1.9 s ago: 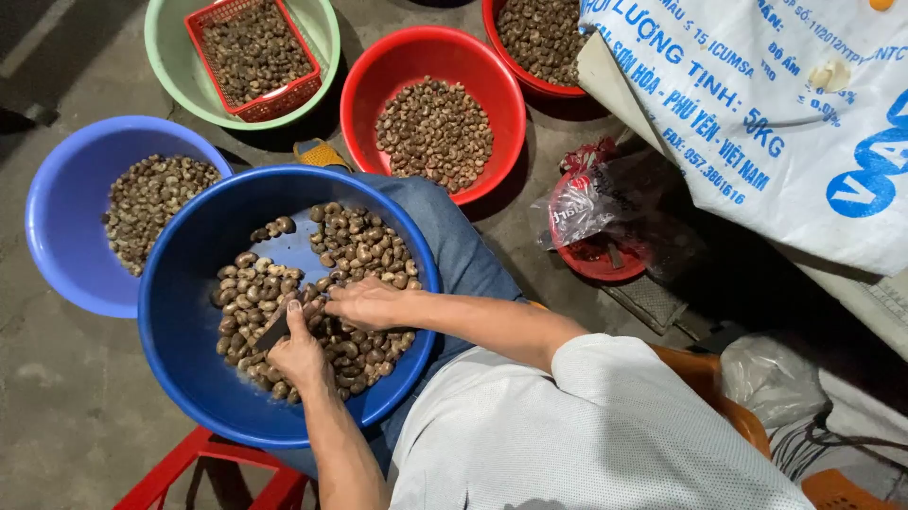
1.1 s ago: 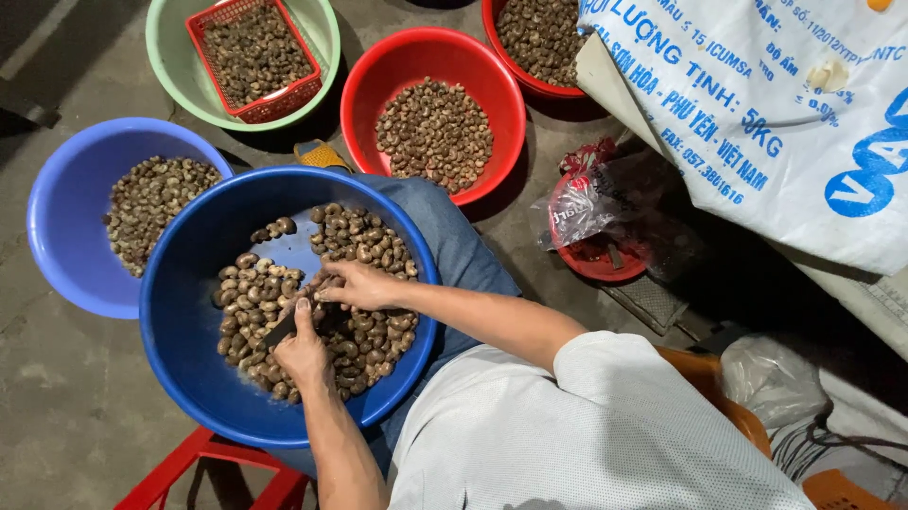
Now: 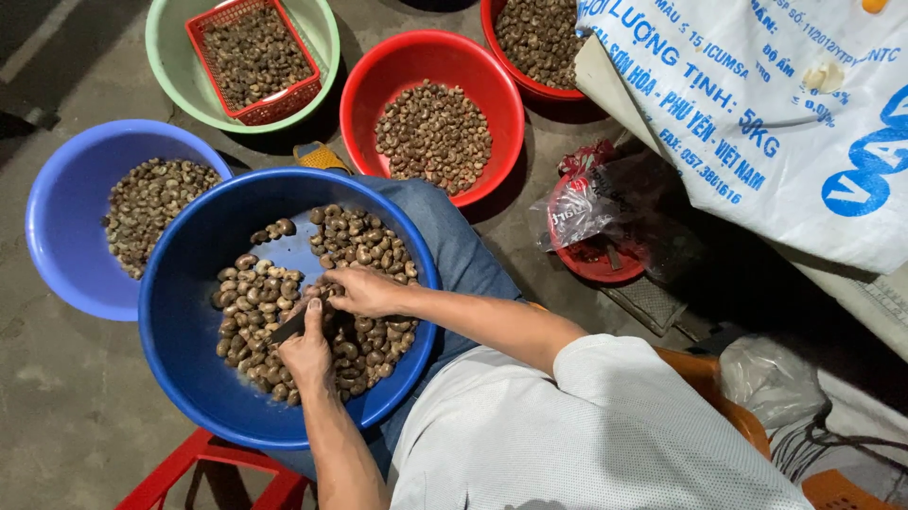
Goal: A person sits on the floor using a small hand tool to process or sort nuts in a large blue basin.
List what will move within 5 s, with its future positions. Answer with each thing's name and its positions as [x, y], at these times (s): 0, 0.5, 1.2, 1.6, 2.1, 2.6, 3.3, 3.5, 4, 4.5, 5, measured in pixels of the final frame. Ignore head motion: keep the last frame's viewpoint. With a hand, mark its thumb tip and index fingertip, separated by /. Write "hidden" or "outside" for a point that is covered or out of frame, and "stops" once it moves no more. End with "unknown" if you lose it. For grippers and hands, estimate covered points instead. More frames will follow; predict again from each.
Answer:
right hand: [332, 297]/[327, 279] [334, 296]/[329, 283] [330, 298]/[329, 283] [329, 300]/[330, 279] [330, 301]/[331, 285] [331, 301]/[334, 289] [325, 284]/[321, 284] [320, 281]/[324, 300] [329, 277]/[327, 281] [325, 287]/[318, 281] [323, 287]/[318, 284]

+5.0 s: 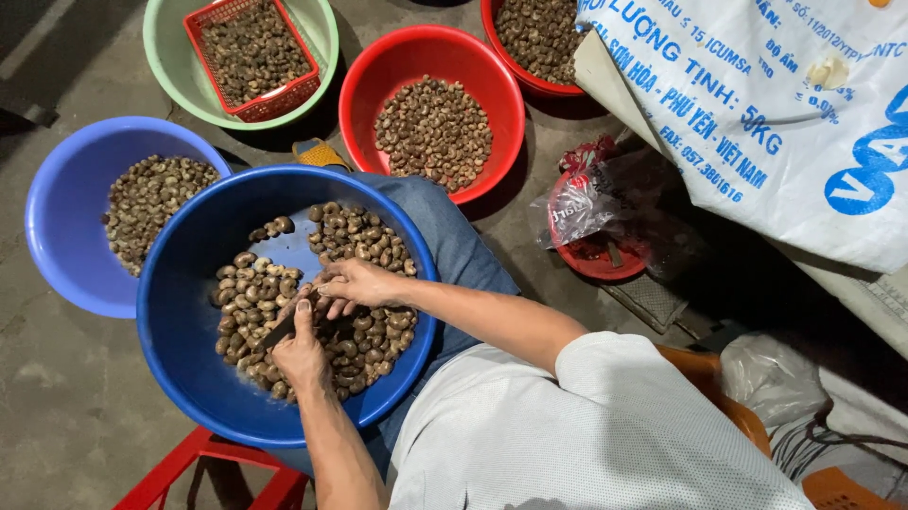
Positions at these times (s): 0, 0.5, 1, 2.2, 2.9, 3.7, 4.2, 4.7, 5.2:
small dark peeling knife: [279, 331] [278, 333] [278, 333] [273, 320] [263, 334] [229, 331] [244, 325] [240, 331] [262, 320]
left hand: [300, 301]/[301, 297] [300, 302]/[302, 300] [300, 299]/[301, 297] [292, 291]/[293, 289] [279, 303]/[283, 302] [254, 312]/[254, 306] [265, 299]/[268, 296] [266, 299]/[271, 297] [287, 292]/[288, 291]
right hand: [322, 287]/[317, 284] [323, 287]/[319, 281] [324, 287]/[318, 280] [361, 185]/[356, 173] [379, 207]/[374, 176] [374, 229]/[356, 206] [326, 315]/[329, 311] [309, 291]/[314, 294] [311, 287]/[309, 278]

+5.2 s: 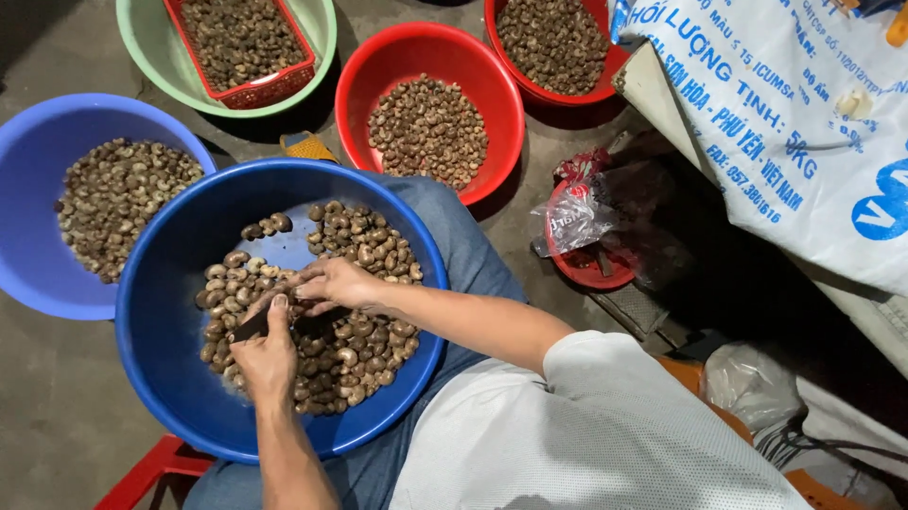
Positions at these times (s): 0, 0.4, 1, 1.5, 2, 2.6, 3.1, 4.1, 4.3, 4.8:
small dark peeling knife: [251, 326] [244, 329] [241, 330] [239, 330] [237, 330] [234, 332] [231, 332] [245, 326] stops
left hand: [281, 296]/[279, 294] [271, 296]/[270, 291] [266, 296]/[270, 294] [265, 297]/[267, 292] [268, 294]/[265, 296] [262, 295]/[260, 296] [259, 299]/[259, 300] [279, 297]/[276, 295] [278, 294]/[276, 292] [271, 294]/[272, 292]

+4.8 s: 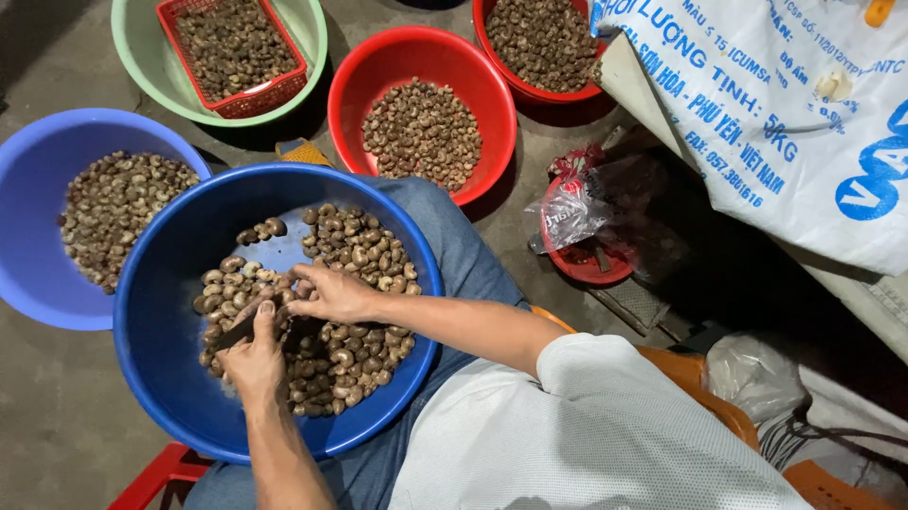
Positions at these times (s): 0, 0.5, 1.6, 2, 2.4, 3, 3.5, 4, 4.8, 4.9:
small dark peeling knife: [237, 333] [236, 332] [239, 331] [240, 332] [237, 332] [231, 332] [220, 330] [209, 342] [200, 350] [208, 348]
left hand: [264, 299]/[265, 298] [262, 296]/[259, 295] [262, 297]/[260, 292] [265, 298]/[264, 294] [266, 294]/[264, 291] [266, 292]/[260, 294] [241, 298]/[240, 299] [232, 314]/[237, 302] [222, 308]/[224, 311] [226, 308]/[232, 310]
right hand: [296, 304]/[292, 286] [294, 311]/[295, 291] [289, 283]/[285, 287] [290, 281]/[283, 285] [293, 294]/[291, 287] [289, 299]/[299, 299] [286, 288]/[289, 285] [365, 150]/[365, 120] [280, 300]/[273, 294] [296, 311]/[279, 292]

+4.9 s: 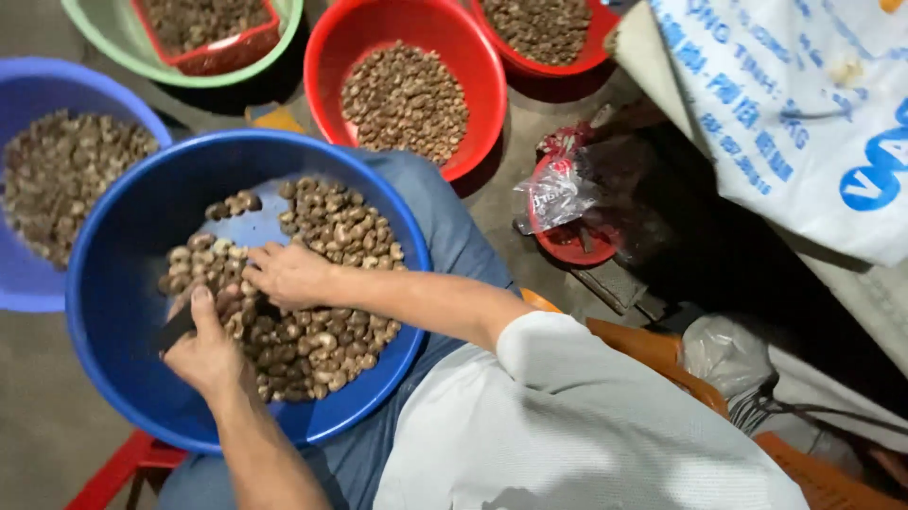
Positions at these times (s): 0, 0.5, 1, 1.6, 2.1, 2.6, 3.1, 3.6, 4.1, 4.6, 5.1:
small dark peeling knife: [176, 327] [190, 323] [197, 322] [199, 324] [193, 323] [199, 322] [195, 323] [197, 323] [193, 324] [184, 327] [168, 328]
left hand: [196, 285]/[203, 288] [215, 279]/[209, 284] [235, 277]/[229, 282] [232, 280]/[237, 286] [222, 284]/[220, 290] [234, 281]/[231, 284] [230, 284]/[229, 288] [228, 284]/[231, 287] [220, 285]/[226, 290] [208, 285]/[204, 287] [193, 297]/[193, 284]
right hand: [272, 290]/[253, 269] [254, 265]/[248, 258] [253, 288]/[242, 264] [255, 295]/[250, 259] [251, 299]/[247, 265] [261, 293]/[251, 268] [264, 294]/[247, 271] [261, 299]/[255, 285] [258, 269]/[239, 263] [264, 275]/[246, 261] [367, 110]/[374, 74]

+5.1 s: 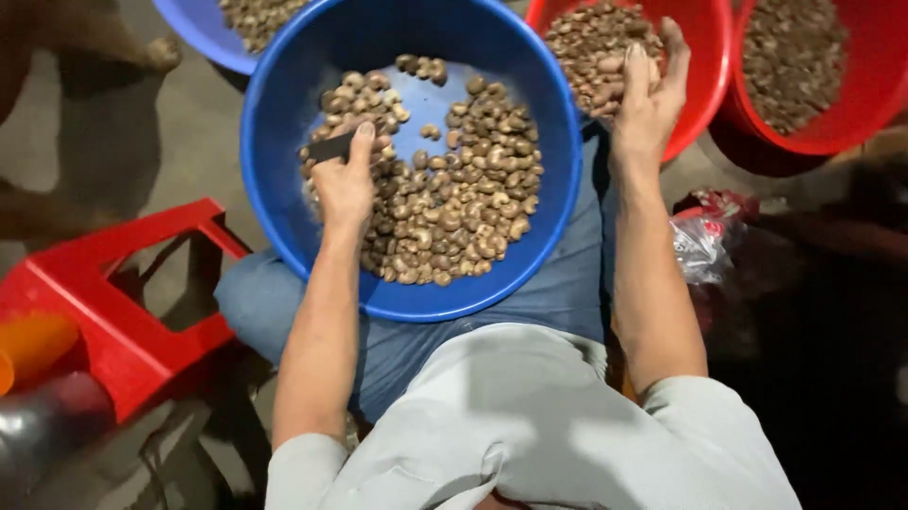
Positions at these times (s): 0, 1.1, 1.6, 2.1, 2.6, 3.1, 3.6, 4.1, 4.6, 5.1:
small dark peeling knife: [331, 147] [374, 153] [370, 159] [351, 169] [359, 171] [347, 169] stops
left hand: [367, 133]/[369, 122] [413, 149]/[415, 143] [410, 150]/[413, 143] [391, 142]/[386, 145] [400, 153]/[398, 156] [383, 152]/[381, 154] [396, 146]/[392, 152] [395, 144]/[390, 155] [389, 150]/[385, 158] [387, 148]/[384, 156]
right hand: [637, 54]/[667, 22] [423, 144]/[412, 135] [419, 148]/[408, 135] [428, 146]/[409, 137] [421, 154]/[408, 136] stops

